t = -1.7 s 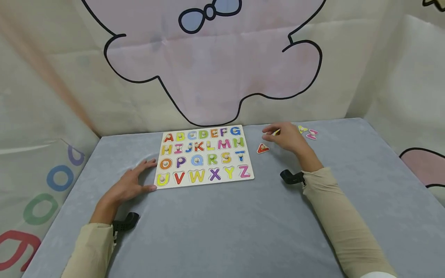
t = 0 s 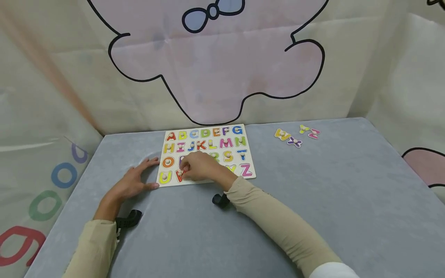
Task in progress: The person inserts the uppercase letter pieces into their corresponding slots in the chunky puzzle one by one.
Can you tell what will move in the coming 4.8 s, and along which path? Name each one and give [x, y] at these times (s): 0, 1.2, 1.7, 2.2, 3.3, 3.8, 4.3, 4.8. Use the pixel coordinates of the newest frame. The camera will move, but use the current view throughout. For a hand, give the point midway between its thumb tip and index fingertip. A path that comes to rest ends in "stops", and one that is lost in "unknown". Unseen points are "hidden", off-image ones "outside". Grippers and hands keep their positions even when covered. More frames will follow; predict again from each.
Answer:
yellow letter W piece: [282, 135] [280, 134] [240, 148] [196, 174] stops
purple letter X piece: [295, 142] [295, 142] [295, 142] [295, 142] hidden [288, 145] [287, 143] [235, 160]
right hand: [185, 173] [284, 136] [245, 151] [199, 176] [288, 139] [294, 144] [291, 145] [240, 163]

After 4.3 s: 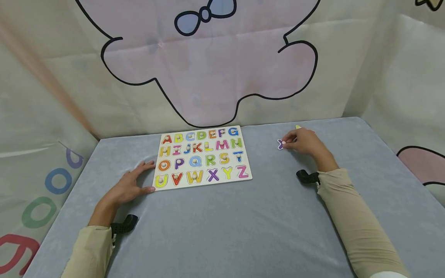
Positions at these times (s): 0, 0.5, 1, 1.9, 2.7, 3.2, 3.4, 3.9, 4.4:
purple letter X piece: [282, 144] [231, 162] [212, 175] stops
yellow letter Y piece: [298, 127] [298, 127] [298, 127] [299, 129] [252, 151] [228, 172] stops
right hand: [286, 145] [236, 165] [216, 178] [302, 129] [256, 152] [231, 175] [230, 175] [289, 134] [312, 133]

